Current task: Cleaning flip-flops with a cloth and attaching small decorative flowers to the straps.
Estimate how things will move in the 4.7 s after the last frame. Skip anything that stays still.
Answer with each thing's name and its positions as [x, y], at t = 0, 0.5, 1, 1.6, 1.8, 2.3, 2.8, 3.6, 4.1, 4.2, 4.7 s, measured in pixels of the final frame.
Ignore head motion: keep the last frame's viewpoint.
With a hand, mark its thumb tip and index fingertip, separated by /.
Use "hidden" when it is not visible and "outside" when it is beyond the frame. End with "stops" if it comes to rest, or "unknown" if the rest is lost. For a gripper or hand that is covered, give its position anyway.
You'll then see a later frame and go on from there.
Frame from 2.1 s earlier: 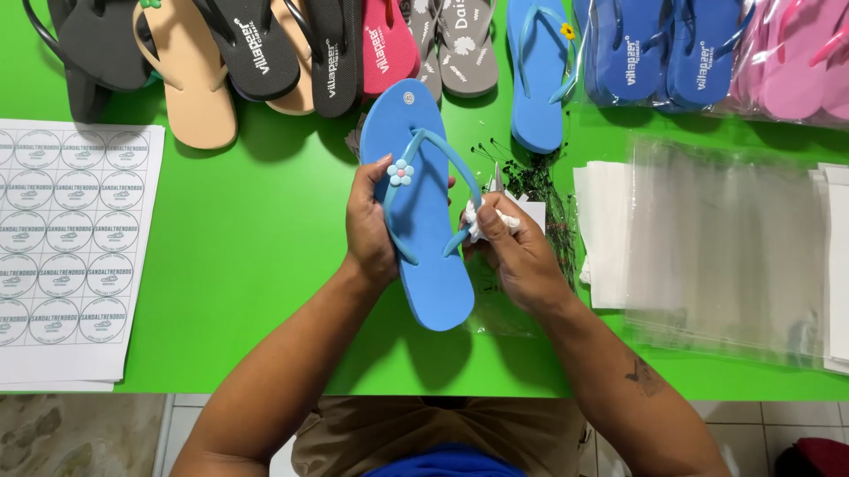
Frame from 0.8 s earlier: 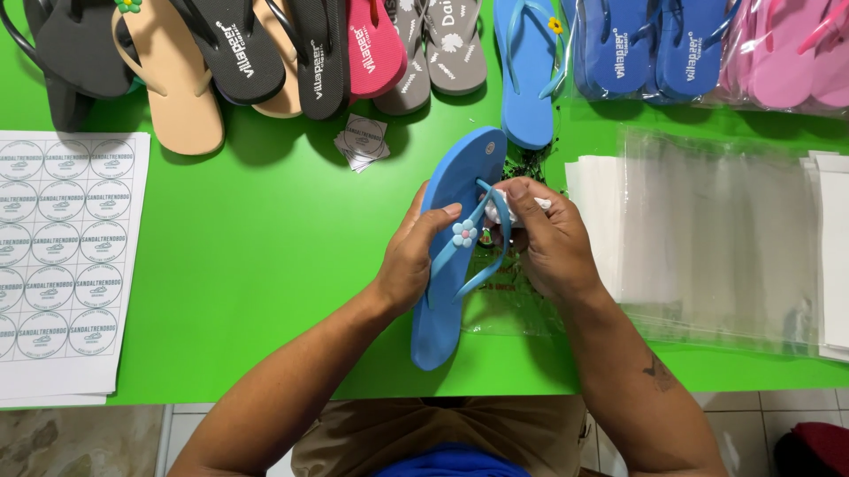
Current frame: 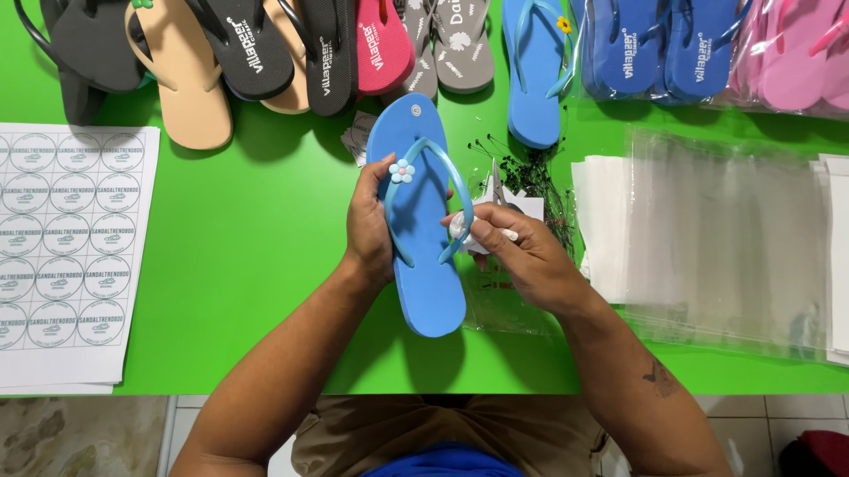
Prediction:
blue flip-flop with pale blue flower: [419, 216] [418, 204] [455, 243] [437, 225] [426, 216] [436, 213] [459, 246] [463, 255] [441, 229] [439, 227] [450, 225]
crumpled white cloth: [471, 228] [462, 240] [526, 188] [506, 229] [487, 229] [517, 203] [514, 212] [530, 181] [490, 246] [483, 253] [489, 216]
left hand: [403, 155]/[430, 166] [409, 185]/[405, 164] [435, 210]/[448, 198] [417, 172]/[441, 176] [411, 160]/[439, 168] [393, 156]/[446, 168] [437, 191]/[461, 164] [452, 197]/[484, 177] [443, 185]/[436, 153] [446, 184]/[432, 146] [434, 201]/[437, 158]
right hand: [474, 221]/[447, 225] [442, 237]/[448, 224] [534, 176]/[536, 174] [505, 196]/[476, 230] [485, 220]/[465, 235] [525, 194]/[512, 183] [503, 212]/[513, 203] [523, 184]/[540, 176] [478, 237]/[482, 223] [468, 245]/[469, 229] [495, 209]/[488, 201]

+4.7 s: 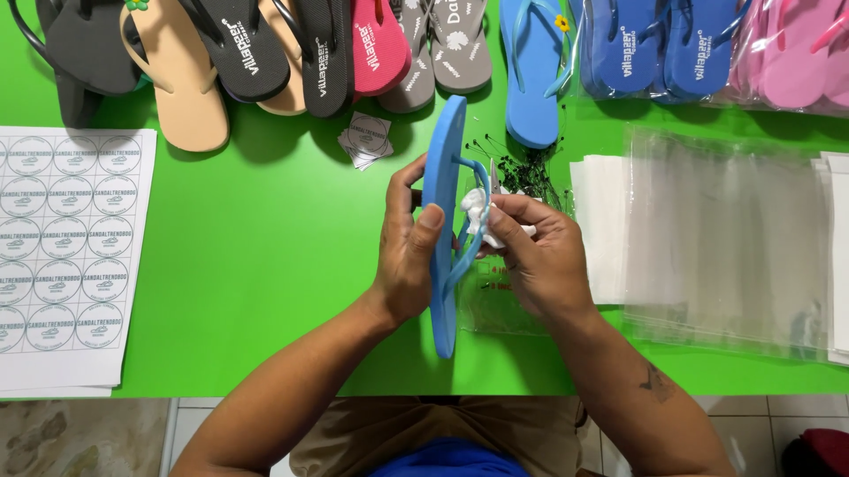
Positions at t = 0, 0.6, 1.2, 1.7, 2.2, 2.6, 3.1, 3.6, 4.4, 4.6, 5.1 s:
blue flip-flop with pale blue flower: [446, 228] [441, 243] [428, 228] [454, 244] [465, 266] [464, 263] [459, 255] [455, 253] [452, 242] [439, 225] [442, 226]
crumpled white cloth: [486, 217] [464, 235] [453, 246] [544, 179] [502, 220] [550, 181] [562, 177] [545, 170] [563, 156] [486, 200] [456, 236]
left hand: [428, 203]/[432, 160] [412, 179]/[445, 180] [405, 168]/[438, 176] [479, 221]/[475, 197] [510, 278]/[506, 236] [508, 270]/[500, 233] [503, 263]/[493, 223] [502, 248]/[487, 214] [415, 158]/[484, 189] [392, 169]/[462, 171] [417, 178]/[456, 164]
right hand: [491, 211]/[484, 202] [474, 240]/[458, 225] [450, 249]/[446, 228] [543, 193]/[564, 180] [485, 222]/[495, 208] [533, 176]/[555, 174] [547, 168]/[568, 170] [535, 179]/[556, 167] [548, 161]/[572, 156] [485, 207]/[501, 194] [448, 238]/[452, 231]

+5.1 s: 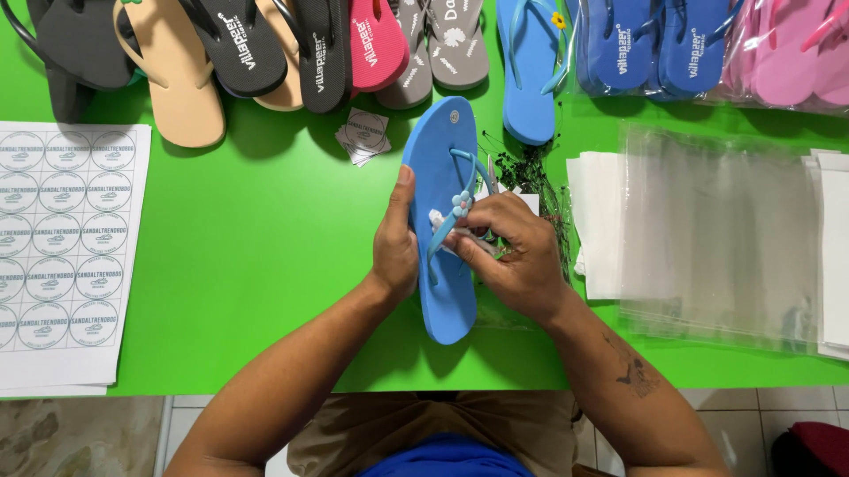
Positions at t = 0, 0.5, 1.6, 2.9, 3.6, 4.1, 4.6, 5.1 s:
blue flip-flop with pale blue flower: [443, 221] [411, 191] [406, 186] [450, 230] [441, 228] [454, 252] [451, 264] [434, 228]
crumpled white cloth: [458, 232] [433, 267] [464, 257] [500, 212] [478, 238] [552, 180] [547, 179] [480, 217]
left hand: [419, 174]/[457, 159] [358, 142]/[427, 154] [408, 167]/[419, 155] [464, 238]/[463, 206] [433, 221]/[430, 201] [465, 256]/[474, 229] [466, 262]/[480, 239] [446, 221]/[449, 199]
right hand: [449, 234]/[454, 227] [431, 272]/[426, 258] [462, 257]/[453, 202] [485, 204]/[489, 193] [470, 237]/[466, 223] [544, 163]/[552, 154] [541, 166]/[551, 157] [465, 214]/[472, 200]

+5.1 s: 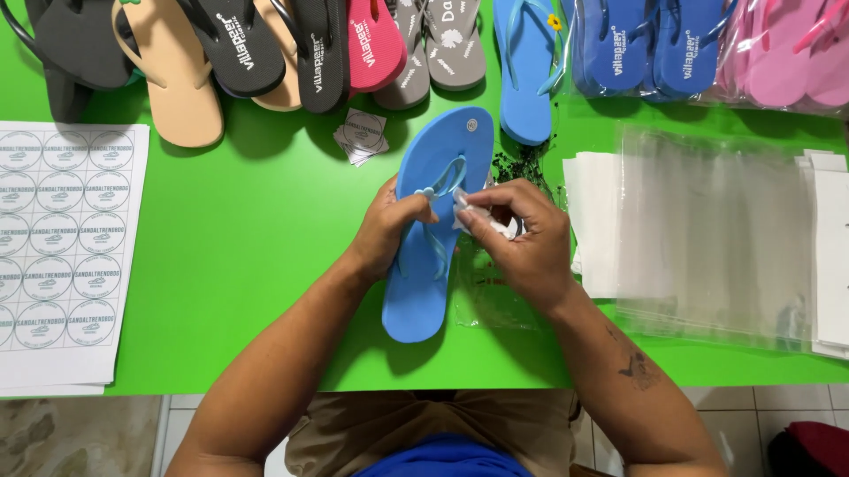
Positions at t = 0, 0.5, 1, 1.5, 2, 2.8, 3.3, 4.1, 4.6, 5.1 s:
blue flip-flop with pale blue flower: [432, 227] [396, 185] [426, 202] [378, 169] [428, 239] [429, 232] [397, 194] [399, 151] [448, 288] [451, 244]
crumpled white cloth: [478, 216] [451, 251] [440, 242] [437, 291] [539, 187] [488, 203] [455, 244] [500, 202] [518, 212] [546, 147]
left hand: [445, 220]/[447, 198] [403, 171]/[389, 157] [402, 139]/[431, 155] [327, 117]/[384, 130] [434, 175]/[438, 173] [429, 164]/[426, 174] [374, 125]/[373, 149] [427, 162]/[395, 136] [448, 302]/[481, 270] [454, 237]/[472, 200]
right hand: [463, 213]/[470, 199] [448, 252]/[443, 240] [434, 245]/[430, 229] [436, 291]/[427, 286] [551, 181]/[551, 173] [480, 203]/[497, 195] [446, 248]/[456, 233] [481, 210]/[490, 194] [521, 192]/[508, 207] [556, 151]/[553, 139]

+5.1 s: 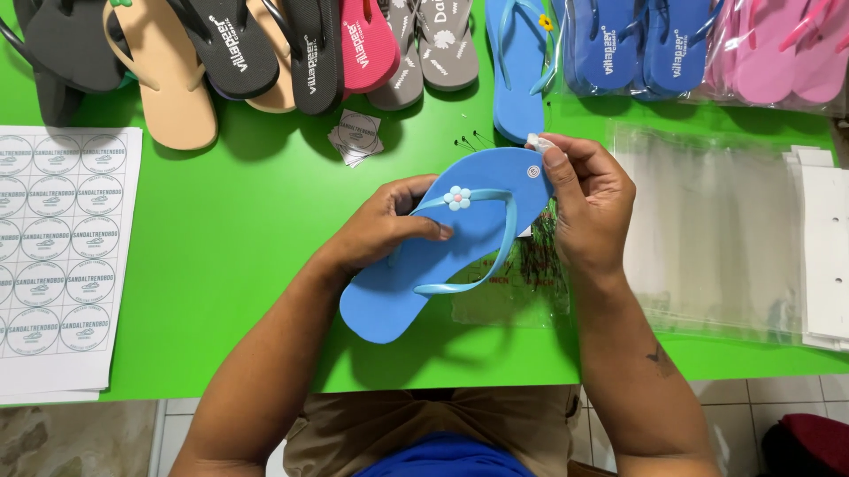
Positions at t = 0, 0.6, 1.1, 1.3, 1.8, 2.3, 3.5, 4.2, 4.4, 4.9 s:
blue flip-flop with pale blue flower: [446, 242] [438, 190] [362, 147] [359, 143] [367, 142] [413, 194] [417, 286] [426, 251] [429, 250] [413, 220]
crumpled white cloth: [539, 144] [499, 177] [452, 216] [462, 214] [498, 192] [548, 178] [501, 190] [488, 180] [484, 185] [463, 225]
left hand: [449, 235]/[466, 198] [429, 175]/[420, 143] [345, 147]/[321, 131] [342, 144]/[321, 131] [337, 155]/[345, 149] [299, 102]/[435, 126] [465, 231]/[471, 230] [445, 175]/[446, 181] [449, 173]/[451, 179] [408, 139]/[412, 149]
right hand: [549, 149]/[545, 137] [495, 186]/[501, 165] [447, 231]/[446, 207] [451, 226]/[455, 201] [501, 189]/[491, 175] [533, 169]/[519, 168] [500, 193]/[498, 181] [493, 181]/[505, 165] [486, 182]/[498, 177] [457, 224]/[467, 216]

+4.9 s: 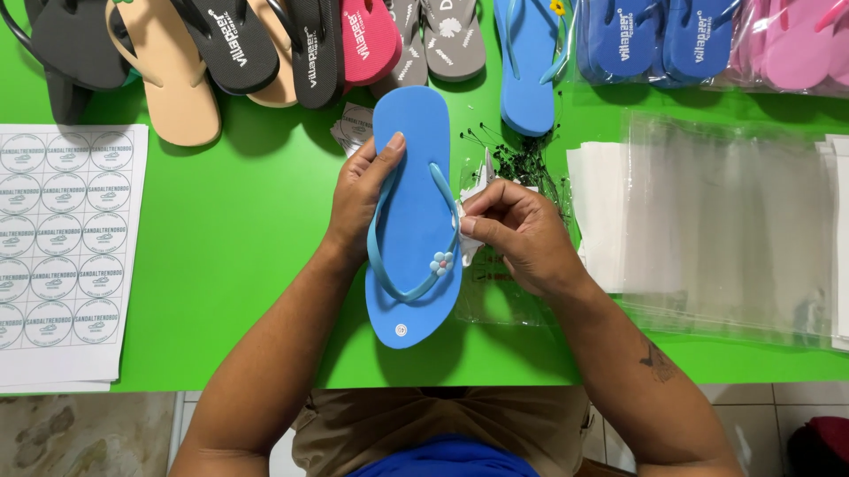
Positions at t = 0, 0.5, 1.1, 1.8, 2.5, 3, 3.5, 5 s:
blue flip-flop with pale blue flower: [413, 217] [363, 178] [359, 137] [443, 261] [434, 258] [424, 220] [437, 243] [302, 238]
crumpled white cloth: [464, 223] [462, 233] [482, 212] [531, 182] [502, 190] [498, 211] [522, 223] [523, 217]
left hand: [406, 134]/[411, 145] [303, 108]/[313, 112] [288, 139]/[291, 151] [460, 203]/[465, 211] [455, 173]/[437, 198] [416, 132]/[407, 167] [445, 167]/[428, 196] [275, 154]/[282, 144]
right hand: [458, 222]/[469, 213] [454, 234]/[466, 222] [484, 195]/[496, 175] [523, 173]/[515, 151] [497, 179]/[508, 178] [498, 194]/[489, 183] [473, 195]/[471, 210] [482, 183]/[483, 219]

